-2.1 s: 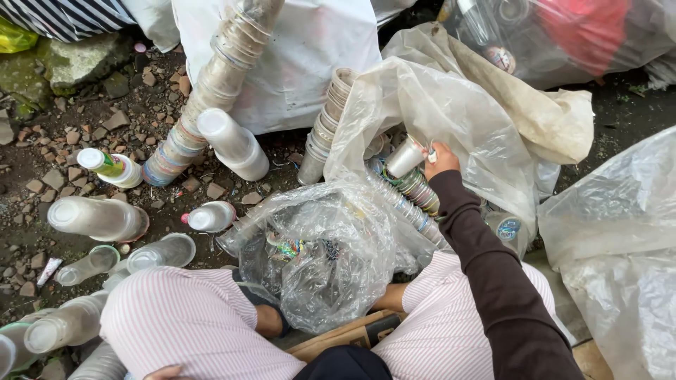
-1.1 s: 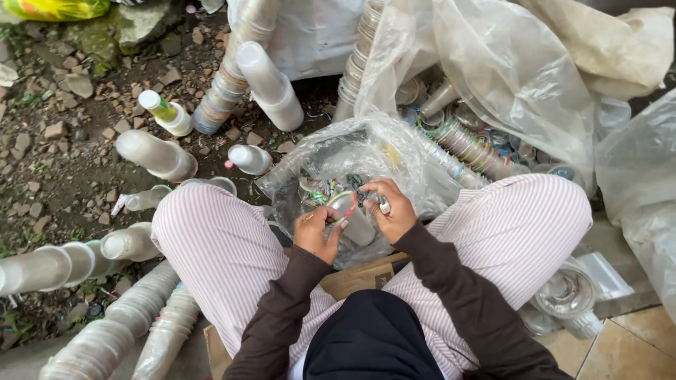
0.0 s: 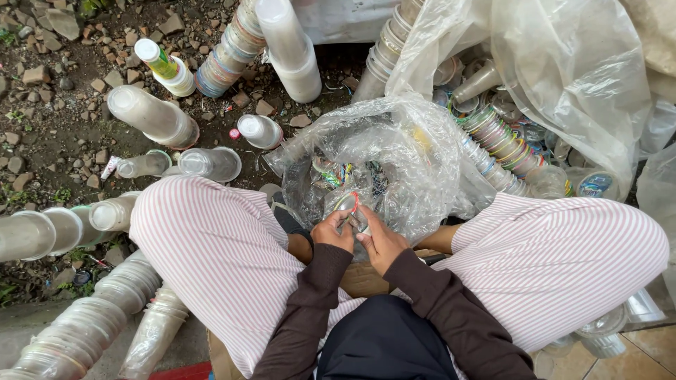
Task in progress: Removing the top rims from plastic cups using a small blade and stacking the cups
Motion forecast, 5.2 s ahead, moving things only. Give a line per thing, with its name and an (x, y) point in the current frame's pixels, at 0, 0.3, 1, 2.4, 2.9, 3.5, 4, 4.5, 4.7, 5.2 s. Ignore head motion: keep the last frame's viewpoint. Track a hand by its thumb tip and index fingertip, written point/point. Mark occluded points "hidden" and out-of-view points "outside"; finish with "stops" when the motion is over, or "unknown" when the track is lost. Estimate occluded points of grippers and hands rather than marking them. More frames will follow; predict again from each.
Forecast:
clear plastic cup with colorful rim: (346, 210) (345, 213) (348, 212) (355, 217) (360, 210) (361, 211) (362, 209) (361, 215) stops
small blade with red and white handle: (361, 227) (358, 224) (360, 225) (378, 225) (392, 218) (397, 221) (388, 224) (384, 223) (381, 223) (396, 210)
left hand: (347, 225)/(353, 215) (346, 226)/(350, 219) (348, 222)/(351, 217) (338, 213)/(344, 211) (337, 210)/(339, 204) (331, 209)/(339, 207) (348, 218)/(350, 212) (349, 225)/(359, 224) (352, 226)/(362, 225) (346, 217)/(357, 219)
right hand: (359, 233)/(358, 205) (356, 232)/(355, 210) (359, 231)/(358, 200) (357, 239)/(372, 217) (368, 217)/(379, 199) (373, 220)/(379, 201) (362, 224)/(374, 200) (358, 233)/(366, 205) (360, 234)/(366, 206) (383, 212)/(381, 199)

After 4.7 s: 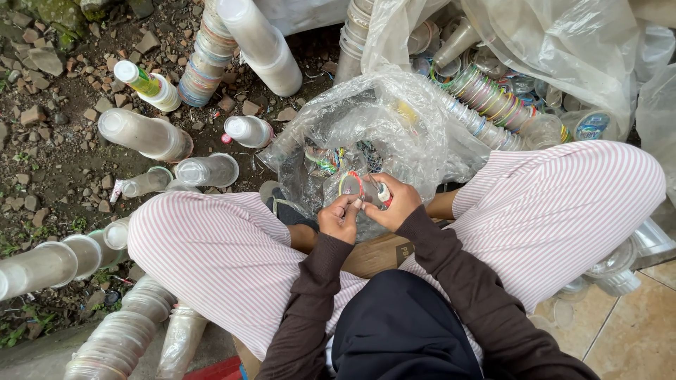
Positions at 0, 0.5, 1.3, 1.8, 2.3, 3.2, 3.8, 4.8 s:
clear plastic cup with colorful rim: (361, 190) (359, 192) (308, 175) (336, 170) (356, 181) (342, 192) stops
small blade with red and white handle: (383, 195) (398, 181) (466, 149) (508, 130) (459, 131) (354, 190) (353, 198) (354, 189)
translucent white plastic cup: hidden hidden hidden (481, 94) (500, 105) stops
left hand: (356, 203)/(365, 200) (347, 194)/(358, 194) (292, 187)/(288, 183) (314, 178)/(311, 174) (339, 174)/(336, 175) (333, 189)/(337, 193) stops
right hand: (365, 209)/(366, 182) (385, 185)/(381, 173) (320, 212)/(312, 199) (486, 114)/(498, 115) (440, 129)/(424, 137) (353, 199)/(353, 186) (355, 205)/(356, 193) (356, 191)/(355, 188)

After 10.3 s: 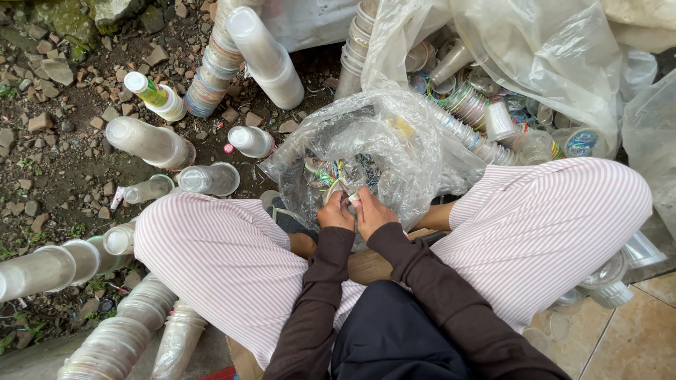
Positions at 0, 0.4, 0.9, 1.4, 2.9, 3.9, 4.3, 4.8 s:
small blade with red and white handle: (354, 198) (366, 184) (353, 210) (358, 199) (355, 197) (354, 191) (353, 202) (351, 197)
right hand: (355, 201)/(357, 195) (366, 186)/(364, 184) (355, 217)/(352, 206) (359, 201)/(357, 194) (355, 201)/(355, 193) (354, 196)/(353, 189) (355, 205)/(348, 189) (353, 202)/(346, 187)

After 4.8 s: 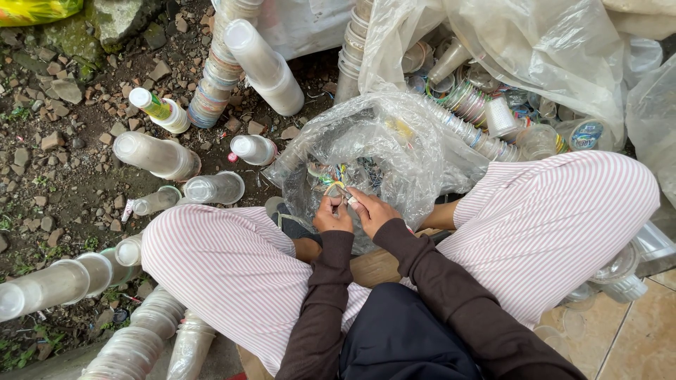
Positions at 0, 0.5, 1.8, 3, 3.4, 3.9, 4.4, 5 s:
right hand: (354, 205)/(347, 190) (357, 209)/(348, 192) (358, 207)/(353, 190) (359, 204)/(350, 184) (362, 193)/(354, 172) (359, 209)/(358, 196) (358, 199)/(360, 185) (359, 206)/(360, 194)

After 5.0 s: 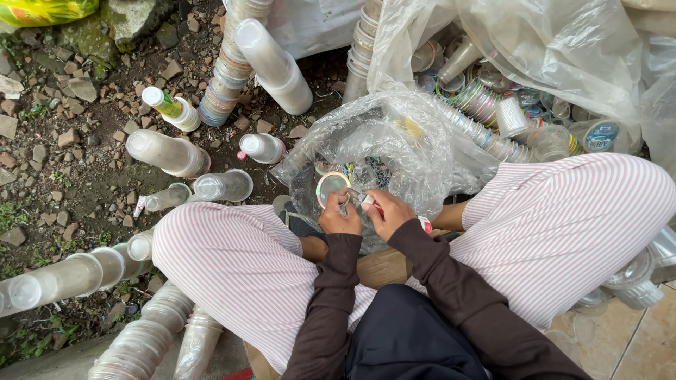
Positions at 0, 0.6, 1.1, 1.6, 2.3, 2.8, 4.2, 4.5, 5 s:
clear plastic cup with colorful rim: (334, 190) (346, 193) (349, 194) (340, 191) (342, 193) (345, 194) stops
left hand: (347, 203)/(348, 204) (356, 204)/(357, 207) (357, 200)/(347, 190) (351, 204)/(354, 195) (350, 203)/(347, 189) (353, 206)/(355, 195) stops
right hand: (365, 206)/(366, 194) (364, 201)/(366, 189) (368, 200)/(361, 186) (367, 209)/(355, 192) (363, 206)/(354, 180) (364, 205)/(353, 186) stops

